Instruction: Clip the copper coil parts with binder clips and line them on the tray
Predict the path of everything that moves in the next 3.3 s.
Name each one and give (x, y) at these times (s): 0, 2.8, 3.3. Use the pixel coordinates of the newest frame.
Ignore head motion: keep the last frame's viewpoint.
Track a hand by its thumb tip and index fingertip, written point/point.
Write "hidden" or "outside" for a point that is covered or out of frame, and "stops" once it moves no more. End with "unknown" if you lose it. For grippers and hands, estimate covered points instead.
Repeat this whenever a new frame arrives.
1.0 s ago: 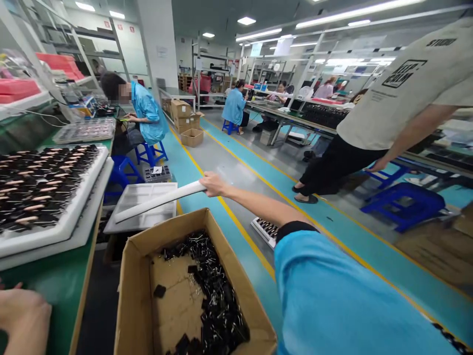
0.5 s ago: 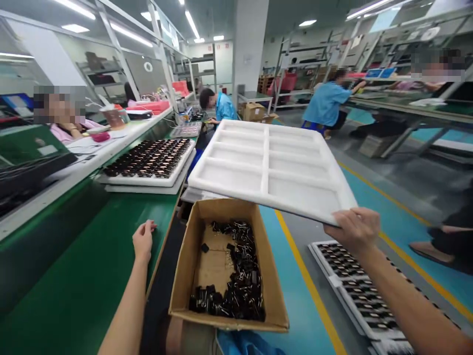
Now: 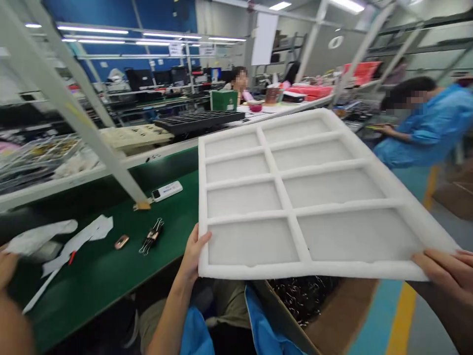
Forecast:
white foam compartment tray: (285, 192) (244, 195) (240, 187)
left hand: (213, 230)/(211, 221) (186, 266)/(184, 269) (148, 280)/(151, 278)
right hand: (409, 260)/(406, 264) (310, 191)/(312, 191) (240, 213)/(240, 211)

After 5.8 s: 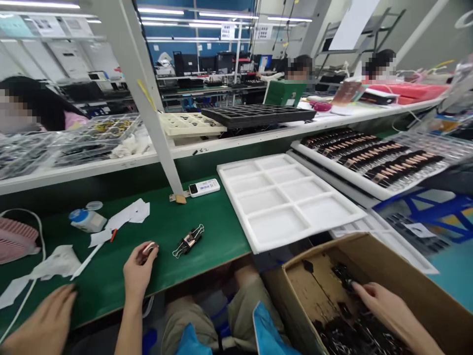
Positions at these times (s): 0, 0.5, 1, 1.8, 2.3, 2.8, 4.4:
copper coil part: (150, 248) (173, 262) (188, 282) (209, 283) (218, 288) (214, 283) (223, 285)
black binder clip: (349, 285) (286, 284) (193, 283) (215, 297) (225, 300) (203, 287) (210, 286)
black binder clip: hidden hidden hidden hidden hidden (332, 266) (234, 285)
left hand: (158, 248)/(151, 243) (179, 263)/(174, 252) (194, 280)/(193, 269) (210, 286)/(206, 274) (221, 291)/(213, 279) (217, 286)/(215, 275) (225, 286)/(228, 275)

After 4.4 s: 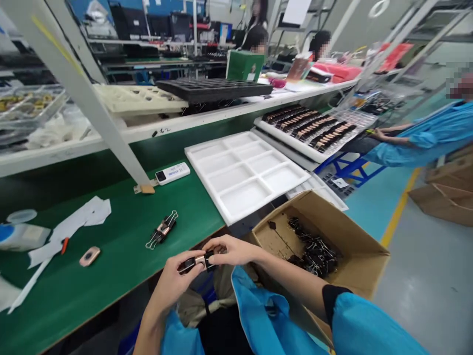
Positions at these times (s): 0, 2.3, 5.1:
copper coil part with two binder clips: (163, 230) (163, 230) (248, 132)
copper coil part: (200, 261) (250, 136) (250, 136)
black binder clip: (187, 266) (247, 128) hidden
black binder clip: (211, 258) (253, 133) hidden
left hand: (204, 262)/(206, 252) (138, 244)/(136, 244) unknown
right hand: (208, 261)/(201, 253) (209, 174)/(209, 172) (248, 131)/(249, 133)

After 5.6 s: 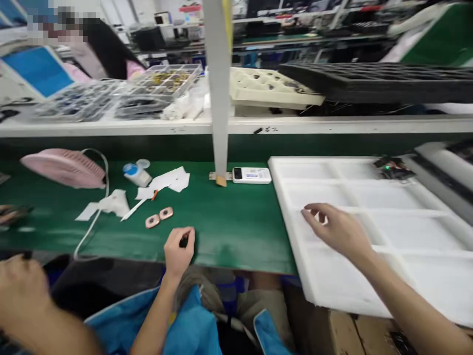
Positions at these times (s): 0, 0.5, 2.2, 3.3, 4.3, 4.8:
copper coil part: (166, 213) (164, 215) (215, 232) (222, 238) (213, 224) (226, 227)
black binder clip: hidden hidden outside (240, 246) (210, 234) (223, 241)
left hand: (191, 231)/(193, 232) (167, 213)/(165, 212) (223, 236)/(218, 224) (224, 239)/(224, 227) (216, 223)/(214, 214) (229, 230)/(225, 223)
right hand: (308, 211)/(309, 211) outside/(381, 344) outside (251, 246)/(243, 245) outside unknown

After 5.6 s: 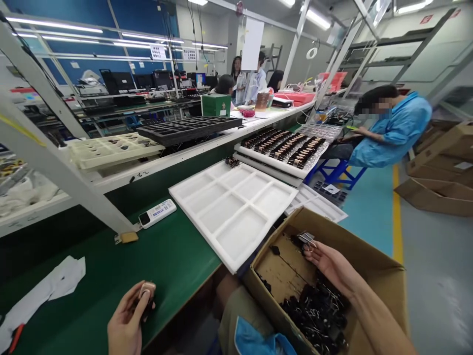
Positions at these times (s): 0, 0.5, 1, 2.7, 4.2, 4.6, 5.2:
copper coil part: (147, 291) (154, 298) (156, 306) (227, 164) stops
copper coil part: outside outside outside hidden (81, 334) (138, 298) (129, 306)
black binder clip: (148, 308) (137, 312) (138, 316) (224, 162) hidden hidden hidden
black binder clip: (305, 240) (168, 284) (166, 294) (231, 165) hidden hidden hidden
black binder clip: hidden hidden hidden hidden hidden (282, 262) (176, 271)
left hand: (147, 291)/(143, 281) (151, 299)/(154, 287) (156, 304)/(161, 290) unknown
right hand: (311, 242)/(305, 243) (170, 281)/(170, 282) (168, 289)/(167, 290) (229, 168)/(232, 166) unknown

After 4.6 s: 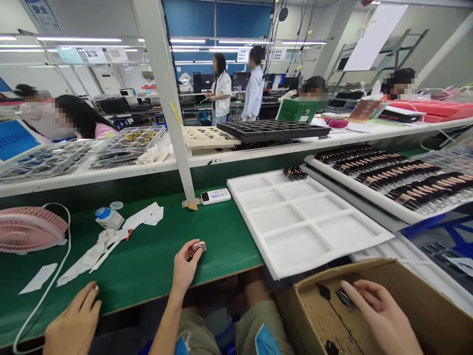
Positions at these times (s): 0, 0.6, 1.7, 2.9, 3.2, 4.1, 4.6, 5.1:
copper coil part: (200, 247) (194, 247) (196, 251) (222, 238) (217, 237) (211, 241) (205, 263) (199, 256)
black binder clip: (344, 297) (228, 243) (210, 252) (202, 252) (199, 251) (198, 255) (197, 264) (192, 260)
black binder clip: hidden hidden hidden hidden (379, 319) (396, 321) (214, 254) (214, 249)
left hand: (202, 247)/(199, 241) (198, 247)/(194, 241) (199, 250)/(199, 243) (207, 240)/(202, 235) (203, 239)/(198, 235) (202, 244)/(197, 238) (210, 268)/(210, 258) (206, 258)/(207, 251)
right hand: (346, 283)/(354, 287) (225, 230)/(231, 238) (214, 251)/(211, 251) (386, 337)/(382, 330) (386, 337)/(384, 332) (392, 304)/(386, 312) (217, 246)/(218, 250) (219, 244)/(218, 248)

